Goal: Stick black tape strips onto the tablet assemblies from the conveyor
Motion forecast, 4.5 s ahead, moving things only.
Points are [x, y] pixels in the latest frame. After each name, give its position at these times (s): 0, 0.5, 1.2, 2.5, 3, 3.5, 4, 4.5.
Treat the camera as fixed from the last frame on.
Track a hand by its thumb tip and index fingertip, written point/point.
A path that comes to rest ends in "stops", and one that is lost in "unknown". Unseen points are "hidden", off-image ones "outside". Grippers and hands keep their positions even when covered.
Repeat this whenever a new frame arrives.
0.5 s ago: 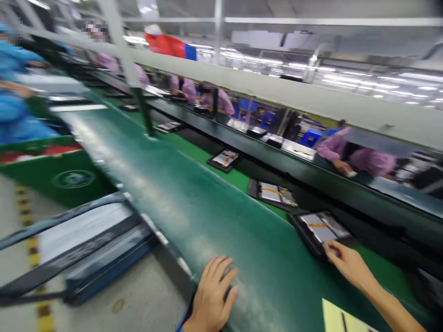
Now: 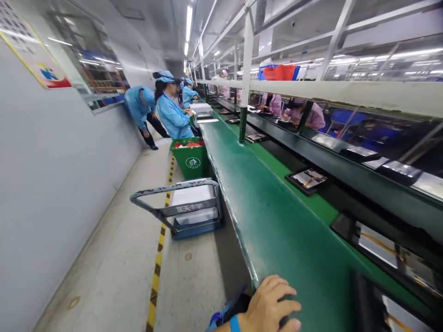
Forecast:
open tablet assembly in black tray: outside [319, 320] [323, 320] [326, 319] [325, 318] [327, 314] [327, 312] [328, 311]
left hand: [301, 331]/[299, 309] [261, 283]/[266, 279] [279, 287]/[275, 286] [280, 286]/[277, 292] stops

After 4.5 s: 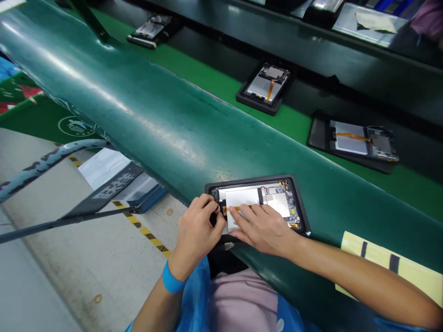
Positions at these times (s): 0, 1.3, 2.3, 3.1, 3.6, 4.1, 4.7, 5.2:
open tablet assembly in black tray: [257, 207] [256, 207] [255, 207] [251, 208] [251, 205] [245, 204] [241, 204] [237, 206]
small grey tweezers: hidden hidden hidden hidden [245, 226] [235, 205] [238, 208] [246, 214]
left hand: [217, 211]/[218, 218] [222, 207]/[213, 182] [224, 207]/[217, 187] [216, 210]/[213, 195] [228, 236]/[231, 216] [230, 238]/[230, 215] [228, 238]/[226, 217] [214, 219]/[220, 210]
right hand: [231, 233]/[231, 208] [232, 233]/[231, 208] [231, 234]/[232, 208] [236, 228]/[239, 208] [235, 225]/[240, 225] [228, 203]/[227, 208] [230, 203]/[225, 204] [230, 217]/[225, 211]

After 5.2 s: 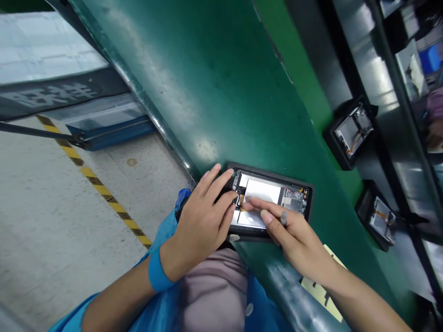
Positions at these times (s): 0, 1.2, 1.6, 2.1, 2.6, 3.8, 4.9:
open tablet assembly in black tray: [267, 203] [271, 211] [271, 210] [271, 208] stops
small grey tweezers: [284, 219] [293, 227] [289, 222] [259, 247] [253, 245] stops
left hand: [230, 206]/[239, 198] [231, 202]/[238, 203] [232, 202]/[237, 204] [236, 202]/[239, 202] [232, 198]/[239, 197] [236, 197]/[240, 200] [236, 195]/[240, 199]
right hand: [263, 215]/[246, 202] [274, 223]/[250, 207] [267, 224]/[248, 197] [263, 229]/[262, 207] [262, 233]/[247, 207] stops

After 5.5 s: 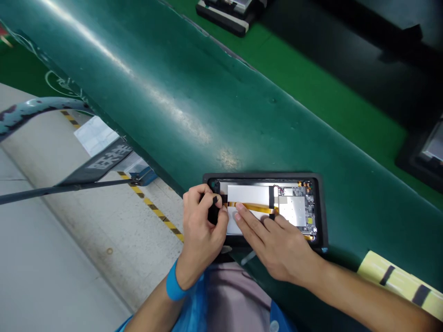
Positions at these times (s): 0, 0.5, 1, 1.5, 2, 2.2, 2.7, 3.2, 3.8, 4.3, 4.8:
small grey tweezers: [248, 257] [249, 257] [249, 255] [249, 256] [250, 258] [249, 260] [247, 261] [245, 257] [238, 251] stops
left hand: [219, 205]/[221, 209] [220, 204]/[222, 209] [214, 207]/[217, 213] [219, 205]/[218, 212] [213, 212]/[213, 216] [214, 225]/[219, 219] [224, 233]/[229, 213] [225, 234]/[228, 214] [226, 233]/[228, 213] [225, 233]/[228, 214] [221, 233]/[226, 215]
right hand: [257, 239]/[237, 216] [260, 238]/[237, 215] [258, 237]/[237, 215] [260, 238]/[237, 215] [258, 238]/[236, 217] [258, 239]/[236, 219] [255, 239]/[235, 220] [247, 235]/[235, 216] [238, 233]/[231, 210] [234, 233]/[229, 211] [236, 234]/[230, 214]

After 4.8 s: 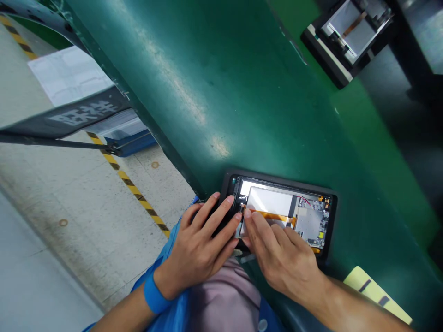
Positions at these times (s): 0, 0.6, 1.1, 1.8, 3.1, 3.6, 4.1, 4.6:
open tablet assembly in black tray: [278, 217] [276, 216] [278, 216] [277, 218] [277, 233] [272, 236] [271, 225] [270, 221]
small grey tweezers: [248, 258] [249, 258] [254, 256] [263, 259] [259, 305] outside [254, 231] [257, 215]
left hand: [232, 235]/[240, 217] [233, 235]/[241, 217] [232, 234]/[242, 213] [233, 235]/[244, 215] [235, 263]/[242, 261] [228, 274]/[242, 243] [211, 239]/[222, 224] [231, 243]/[239, 223]
right hand: [248, 238]/[245, 216] [251, 238]/[245, 214] [255, 235]/[245, 213] [259, 234]/[248, 214] [245, 270]/[239, 266] [257, 305]/[242, 290] [251, 223]/[249, 228] [255, 213]/[251, 218]

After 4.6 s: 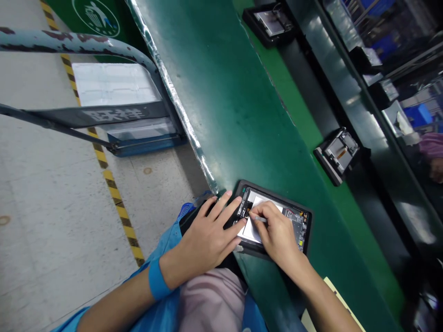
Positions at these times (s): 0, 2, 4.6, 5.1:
open tablet assembly in black tray: [269, 221] [385, 132] [376, 138] [376, 138]
open tablet assembly in white-edged black tray: [338, 155] [338, 155] [352, 193] hidden
small grey tweezers: [258, 218] outside hidden hidden
left hand: [238, 237]/[245, 222] [310, 140]/[304, 118] [316, 177]/[320, 154] [324, 209]/[324, 194]
right hand: [257, 216]/[254, 219] [370, 325]/[358, 315] [358, 202]/[359, 207] unknown

